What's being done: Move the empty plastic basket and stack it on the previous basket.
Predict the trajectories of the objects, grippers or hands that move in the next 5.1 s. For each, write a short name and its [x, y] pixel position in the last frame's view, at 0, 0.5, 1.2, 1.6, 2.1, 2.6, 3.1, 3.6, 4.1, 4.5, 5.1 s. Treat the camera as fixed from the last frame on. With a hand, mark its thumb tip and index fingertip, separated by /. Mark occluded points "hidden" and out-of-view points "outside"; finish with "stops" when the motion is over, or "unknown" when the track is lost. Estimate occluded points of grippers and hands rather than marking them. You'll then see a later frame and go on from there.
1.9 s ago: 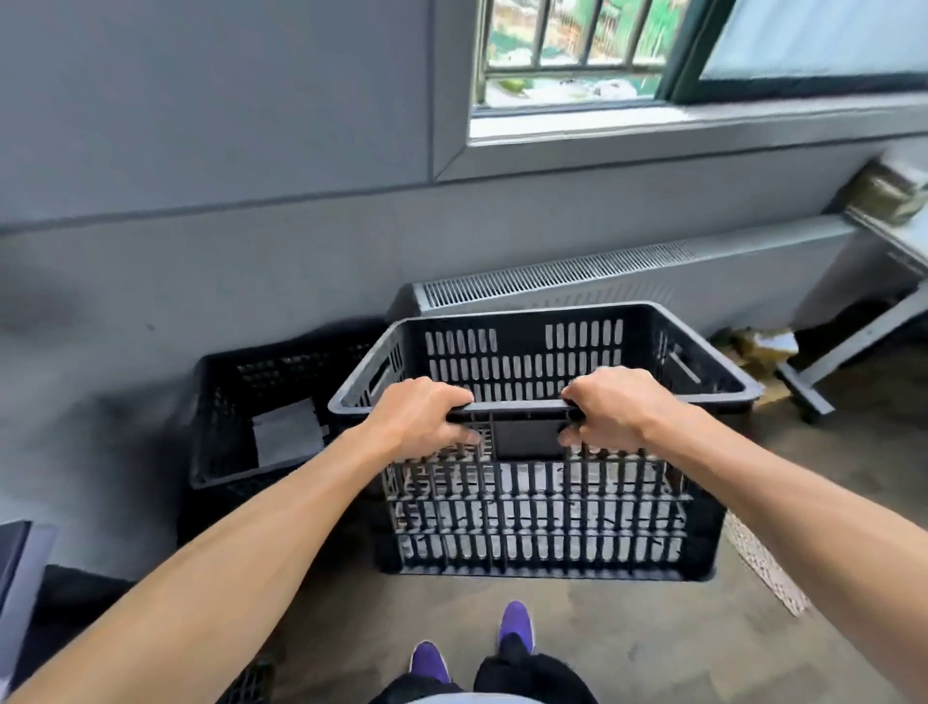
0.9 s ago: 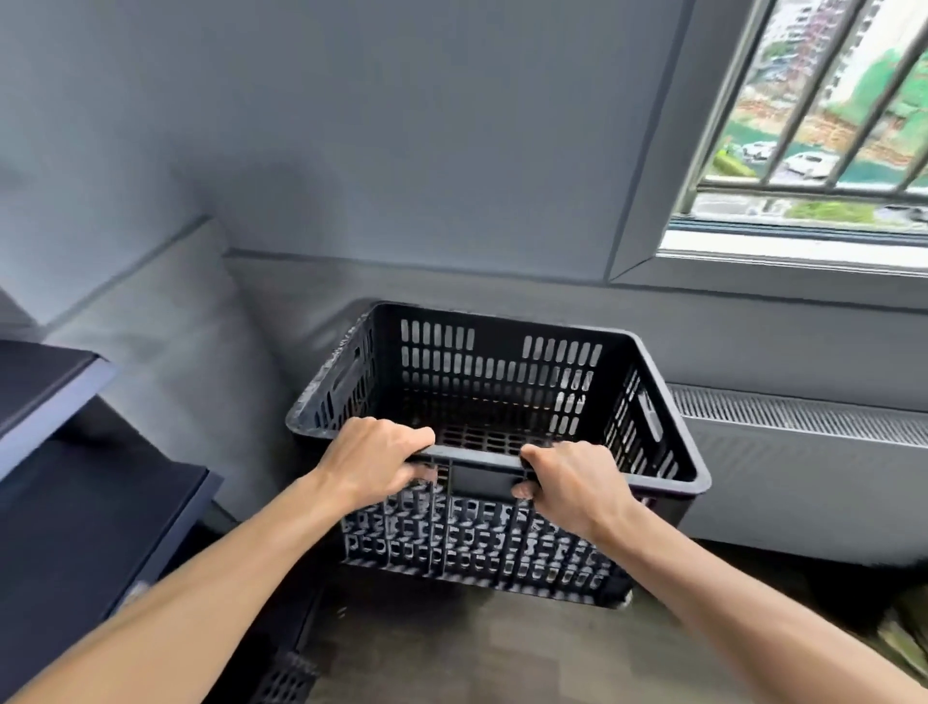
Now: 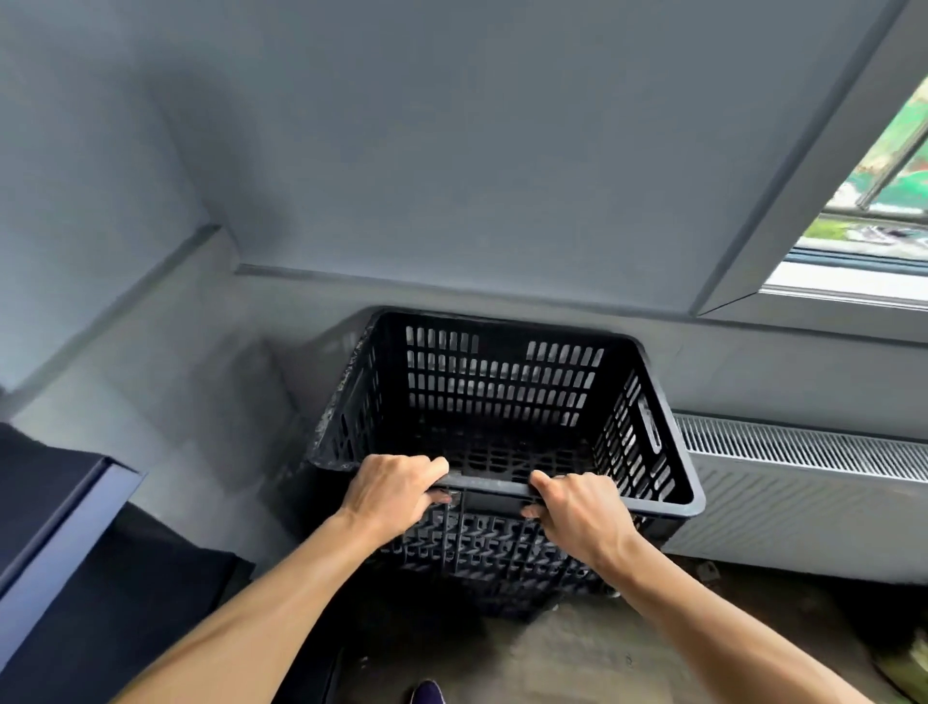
black plastic basket with rounded rim: [500, 443] [489, 432] [490, 446] [489, 446] [494, 461] [499, 457] [500, 462] [495, 463] [493, 463] [496, 466] [494, 458]
left hand: [448, 506]/[425, 483] [439, 518]/[426, 504] [454, 523]/[451, 509] [485, 525]/[478, 528] [487, 523]/[484, 517] [483, 513]/[467, 510] [479, 519]/[461, 509] [476, 518]/[462, 521] [473, 517]/[457, 517] [481, 520]/[470, 519] [480, 518]/[470, 520]
right hand: [520, 500]/[536, 479] [515, 531]/[526, 517] [559, 549]/[566, 539] [573, 549]/[583, 541] [570, 544]/[586, 542] [561, 534]/[580, 524] [558, 543]/[581, 530] [556, 548]/[571, 535] [560, 541]/[582, 532] stops

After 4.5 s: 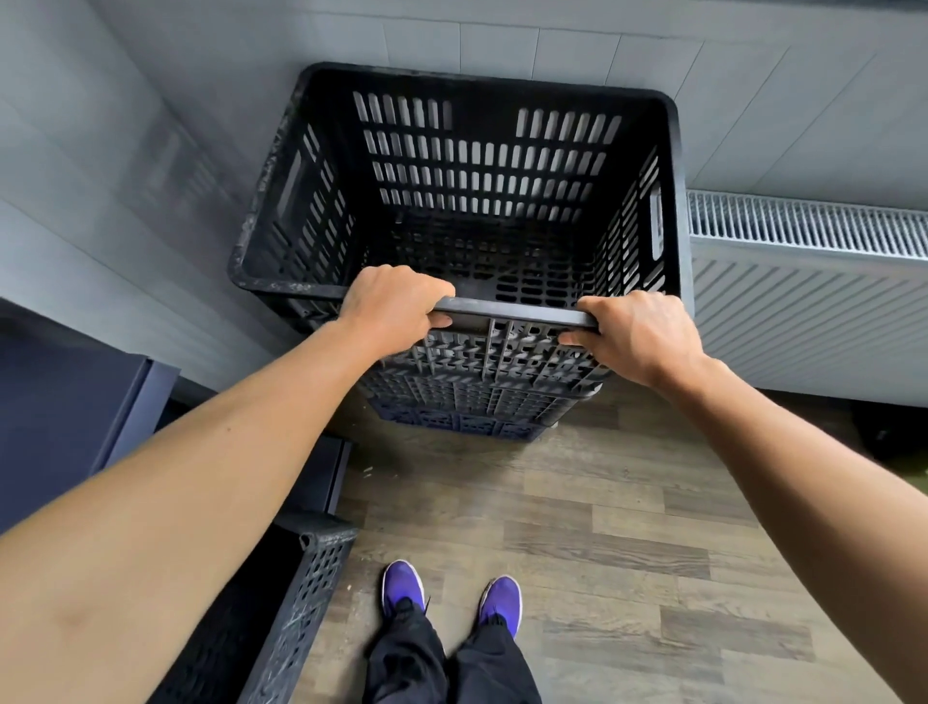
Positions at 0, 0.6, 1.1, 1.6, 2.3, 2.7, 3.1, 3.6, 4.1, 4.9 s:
black plastic basket with rounded rim: [471, 235] [469, 223] [467, 228] [470, 224] [470, 225] [467, 224] [467, 224] [462, 227] [447, 232] [438, 223]
left hand: [451, 309]/[438, 309] [450, 306]/[437, 310] [440, 312]/[427, 312] [437, 309]/[429, 309] [482, 319]/[458, 315] [487, 319]/[462, 315] [470, 309]/[434, 311] [420, 322]/[415, 310] [319, 298]/[315, 290] [327, 291]/[327, 285]
right hand: [557, 332]/[589, 323] [561, 328]/[589, 316] [549, 335]/[579, 329] [550, 335]/[580, 328] [550, 334]/[578, 324] [546, 337]/[582, 330] [546, 334]/[583, 330] [533, 331]/[555, 321] [363, 314]/[381, 291] [350, 299]/[372, 299]

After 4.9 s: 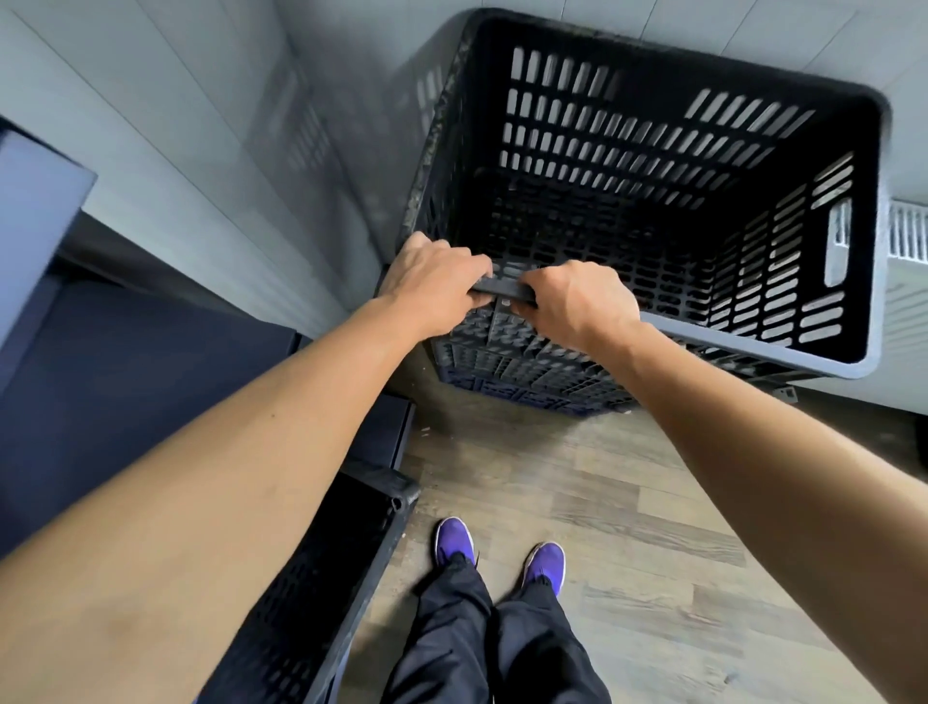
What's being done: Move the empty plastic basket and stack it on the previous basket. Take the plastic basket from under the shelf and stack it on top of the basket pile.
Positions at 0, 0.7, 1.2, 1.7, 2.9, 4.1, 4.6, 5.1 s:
black plastic basket with rounded rim: [624, 225] [545, 320] stops
black plastic basket with round emblem: [326, 581] [326, 581] [326, 581] [326, 581] [326, 581] outside outside outside
left hand: [492, 285]/[487, 277] [520, 405]/[510, 323] [485, 579]/[442, 517] outside/[357, 678] [351, 675]/[321, 642] outside outside outside
right hand: [516, 297]/[534, 297] [576, 389]/[570, 308] [507, 552]/[469, 501] [414, 675]/[377, 640] [372, 636]/[344, 604] [377, 668]/[375, 634] outside/[454, 693] outside

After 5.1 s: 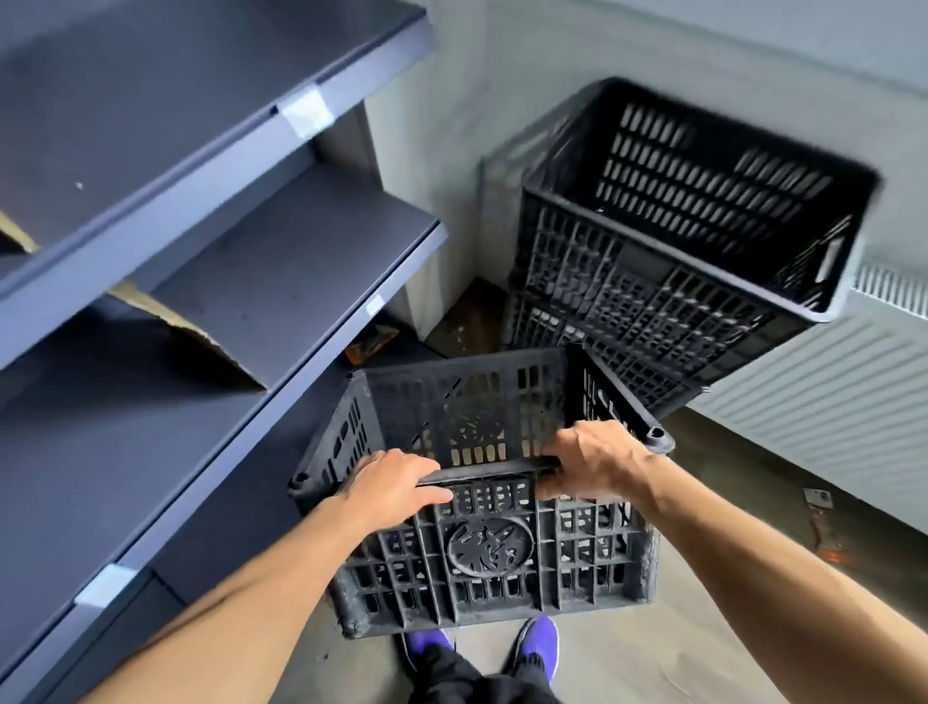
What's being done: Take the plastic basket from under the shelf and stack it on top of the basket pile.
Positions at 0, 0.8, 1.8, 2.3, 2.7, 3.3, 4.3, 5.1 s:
black plastic basket with round emblem: [481, 486] [600, 457] [803, 89] [844, 8] outside outside [790, 1] outside
left hand: [455, 489]/[420, 494] [546, 440]/[491, 417] [706, 93]/[642, 40] [772, 23]/[707, 8] [792, 22]/[743, 3] [758, 27]/[725, 12] [720, 43]/[687, 37] [731, 12]/[696, 19]
right hand: [532, 489]/[545, 461] [687, 465]/[736, 440] outside outside outside [880, 52]/[918, 48] [766, 59]/[778, 55] [781, 54]/[811, 45]

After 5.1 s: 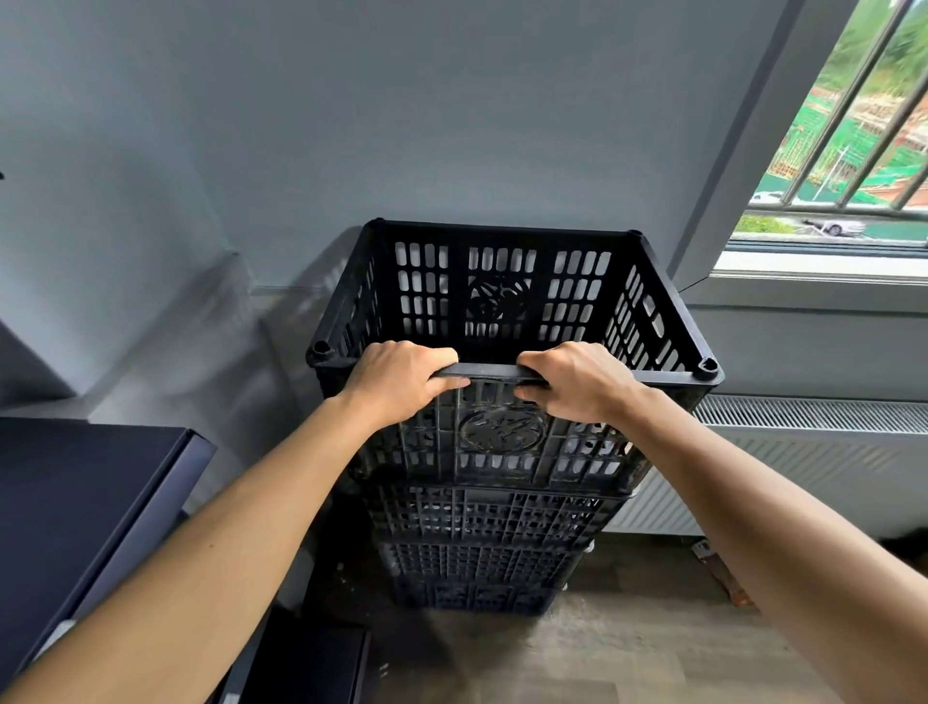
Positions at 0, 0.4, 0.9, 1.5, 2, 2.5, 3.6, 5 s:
black plastic basket with round emblem: [508, 356] [504, 361] [498, 356] [502, 361] [501, 360] [508, 355] [529, 359] [538, 356]
left hand: [468, 373]/[445, 371] [414, 376]/[396, 366] [390, 366]/[361, 367] [405, 370]/[376, 371] [455, 383]/[456, 353] [590, 383]/[574, 363] [598, 383]/[569, 373] [592, 384]/[564, 368]
right hand: [515, 387]/[530, 379] [488, 382]/[511, 371] [447, 379]/[471, 367] [458, 381]/[485, 371] [517, 389]/[544, 376] [601, 386]/[626, 377] [609, 381]/[628, 377] [600, 381]/[629, 375]

